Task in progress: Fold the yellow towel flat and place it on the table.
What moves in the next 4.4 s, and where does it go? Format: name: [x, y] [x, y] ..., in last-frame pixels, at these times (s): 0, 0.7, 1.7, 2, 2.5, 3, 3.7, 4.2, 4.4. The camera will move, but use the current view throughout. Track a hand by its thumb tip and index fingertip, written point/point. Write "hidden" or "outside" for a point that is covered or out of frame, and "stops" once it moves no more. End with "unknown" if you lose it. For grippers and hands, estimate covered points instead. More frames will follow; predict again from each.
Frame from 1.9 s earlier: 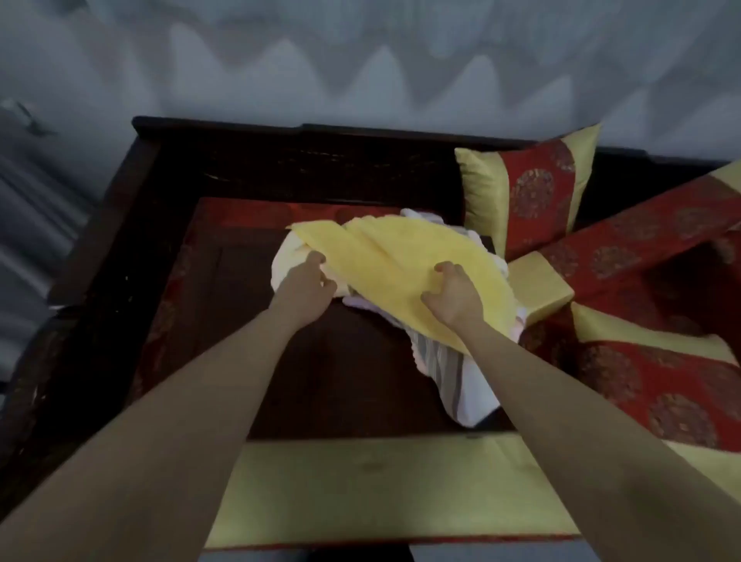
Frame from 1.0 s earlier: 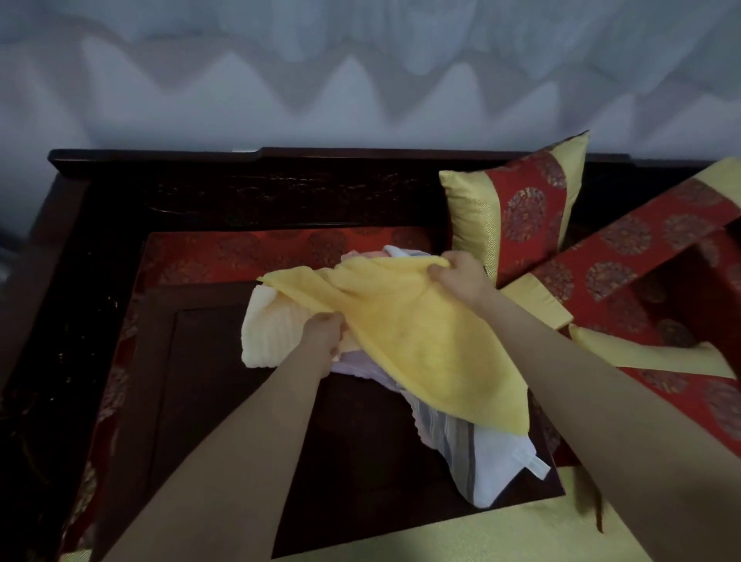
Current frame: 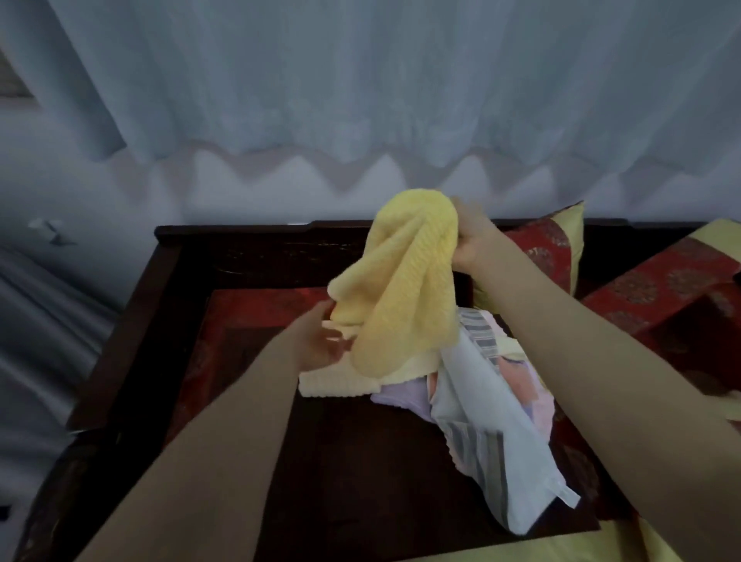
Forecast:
yellow towel: [403, 278] [372, 290] [295, 257] [330, 401] [337, 421] [339, 410] [340, 417] [343, 415] [337, 395]
left hand: [339, 301]/[349, 325] [287, 213]/[268, 192] [161, 215]/[156, 142] [234, 493]/[239, 459] [283, 349]/[291, 331] [290, 341]/[288, 334] [292, 351]/[293, 354] [302, 371]/[298, 350] [301, 341]/[295, 344]
right hand: [417, 207]/[417, 210] [403, 244]/[407, 255] [429, 264]/[437, 263] [422, 483]/[435, 469] [380, 340]/[379, 331] [385, 330]/[380, 325] [408, 366]/[412, 373] [398, 361]/[398, 357] [391, 342]/[402, 336]

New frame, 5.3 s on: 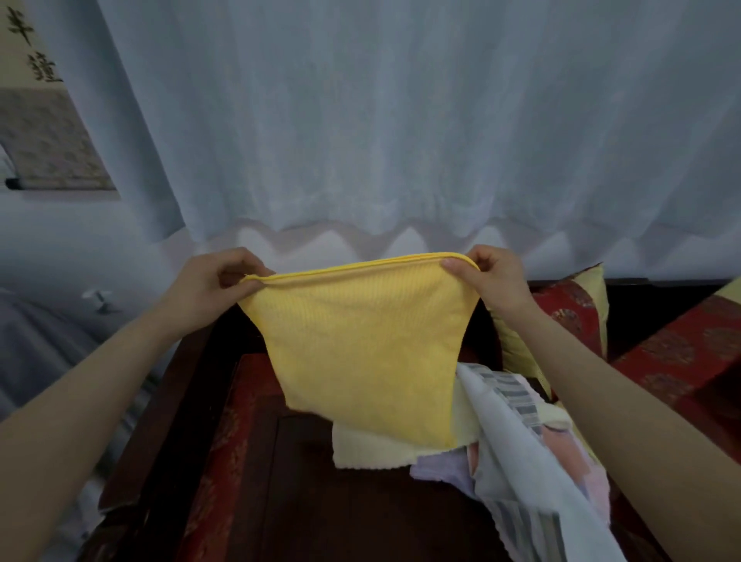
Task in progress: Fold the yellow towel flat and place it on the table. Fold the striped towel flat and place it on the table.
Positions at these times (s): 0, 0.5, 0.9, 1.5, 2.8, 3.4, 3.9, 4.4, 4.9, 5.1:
yellow towel: [365, 342] [378, 337] [385, 444] [384, 429] [380, 484] stops
gray and white striped towel: [527, 463] [527, 463] [527, 463] [527, 463] [527, 463] [525, 459] [543, 457] [574, 336] [481, 358] [453, 374]
left hand: [264, 284]/[267, 278] [269, 330]/[267, 318] [306, 506]/[309, 501] [335, 437]/[311, 418] [329, 435]/[322, 426] [493, 431]/[479, 426] [472, 396]/[485, 380] [441, 339]/[430, 347] [329, 295]/[324, 291] [258, 272]/[246, 280]
right hand: [443, 261]/[466, 278] [450, 293]/[491, 299] [457, 483]/[455, 475] [426, 425]/[438, 401] [453, 438]/[461, 431] [499, 404]/[512, 405] [513, 397]/[520, 395] [579, 281]/[604, 300] [635, 357]/[628, 335] [617, 342]/[628, 337]

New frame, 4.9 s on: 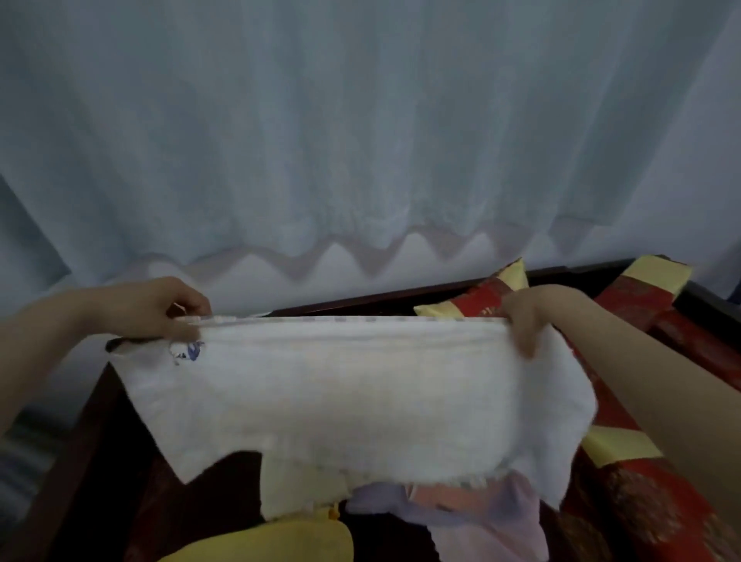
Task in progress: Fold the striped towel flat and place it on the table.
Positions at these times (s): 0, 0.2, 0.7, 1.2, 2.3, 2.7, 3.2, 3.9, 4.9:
gray and white striped towel: [359, 394] [334, 414] [316, 395] [324, 418] [347, 377] [326, 391] [346, 343] [325, 331] [343, 468]
left hand: [205, 342]/[199, 339] [123, 326]/[109, 337] [275, 293]/[272, 280] [352, 389]/[329, 336] [350, 435]/[337, 403] [253, 341]/[247, 369] [240, 379]/[246, 369] [253, 297]/[257, 294] [280, 438]/[283, 432]
right hand: [526, 360]/[519, 339] [512, 346]/[522, 339] [382, 327]/[361, 317] [347, 352]/[359, 351] [372, 294]/[368, 284] [435, 272]/[443, 272] [432, 309]/[438, 308] [420, 301]/[424, 301] [404, 429]/[405, 427]

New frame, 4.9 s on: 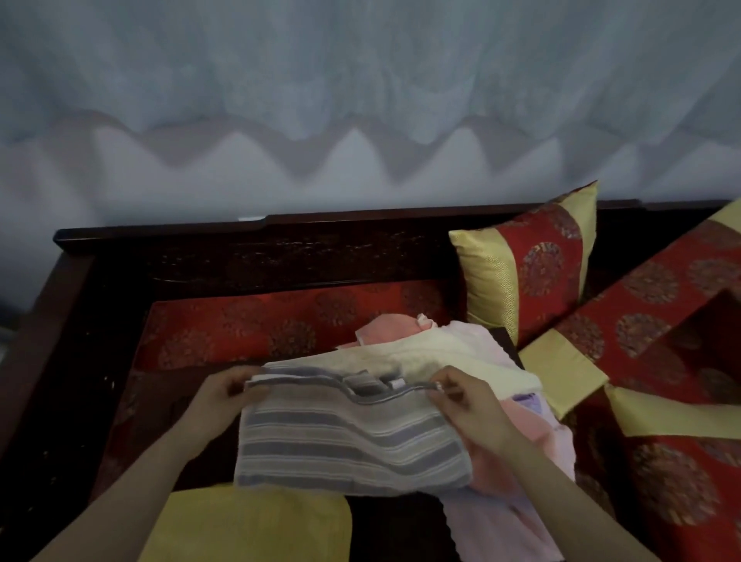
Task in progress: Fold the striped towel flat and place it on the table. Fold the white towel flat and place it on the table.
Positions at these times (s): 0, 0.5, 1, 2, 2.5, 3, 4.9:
gray and white striped towel: [350, 438] [340, 431] [323, 405] outside outside outside outside
cream white towel: [423, 355] [423, 355] [423, 355] [423, 355] [423, 355] [423, 355] [417, 332]
left hand: [269, 387]/[274, 379] [280, 393]/[269, 398] [229, 376]/[238, 380] [88, 518]/[79, 522] outside [222, 428]/[216, 408] [209, 437]/[250, 371]
right hand: [429, 392]/[431, 391] [392, 387]/[391, 384] [426, 341]/[422, 345] [347, 479]/[358, 488] [296, 550]/[316, 541] [400, 381]/[406, 373] [491, 172]/[456, 190]

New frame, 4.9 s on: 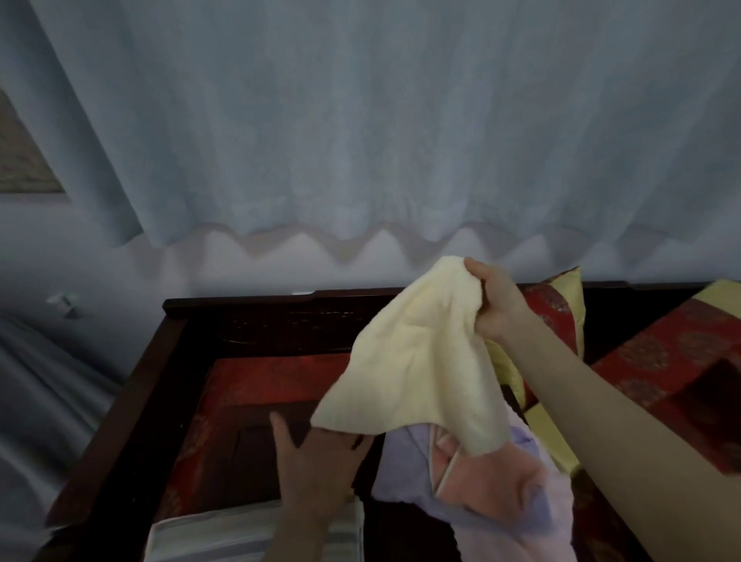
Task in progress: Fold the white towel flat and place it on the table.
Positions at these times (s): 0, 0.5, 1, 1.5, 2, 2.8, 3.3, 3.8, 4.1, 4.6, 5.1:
cream white towel: [423, 359] [376, 353] [351, 312] [333, 315] [361, 255] [377, 328] [379, 463] [377, 466] [382, 461] [385, 473] [384, 463]
left hand: [307, 398]/[320, 379] [270, 283]/[280, 276] [250, 256]/[273, 216] [227, 219]/[238, 197] [226, 194]/[228, 177] [259, 325]/[254, 313] [287, 457]/[284, 457] [316, 447]/[312, 458] [312, 455]/[315, 456] [326, 457]/[303, 471] [317, 434]/[322, 421]
right hand: [460, 265]/[444, 274] [455, 294]/[454, 300] [447, 287]/[442, 293] [464, 239]/[468, 242] [489, 183]/[496, 190] [501, 273]/[502, 277] [475, 417]/[474, 419] [428, 424]/[444, 413] [452, 419]/[455, 421] [441, 444]/[465, 430] [434, 444]/[449, 426]

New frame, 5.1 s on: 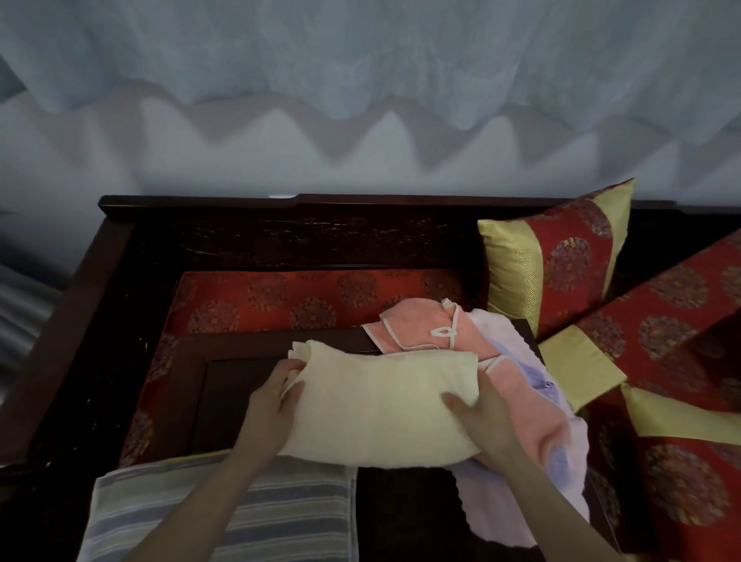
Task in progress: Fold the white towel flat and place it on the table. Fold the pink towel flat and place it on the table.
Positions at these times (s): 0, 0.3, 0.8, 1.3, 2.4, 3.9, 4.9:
cream white towel: [380, 408] [314, 447] [232, 542] [238, 507] stops
salmon pink towel with white trim: [492, 377] [492, 377] [492, 377] [492, 377] [474, 385] [443, 181] [424, 168]
left hand: [298, 382]/[304, 366] [185, 416]/[183, 416] [67, 550]/[68, 551] [145, 542]/[136, 488] [432, 379]/[429, 377] outside unknown
right hand: [442, 394]/[461, 372] [415, 416]/[425, 400] [325, 505]/[339, 501] [273, 539]/[286, 476] [446, 332]/[467, 350] outside outside

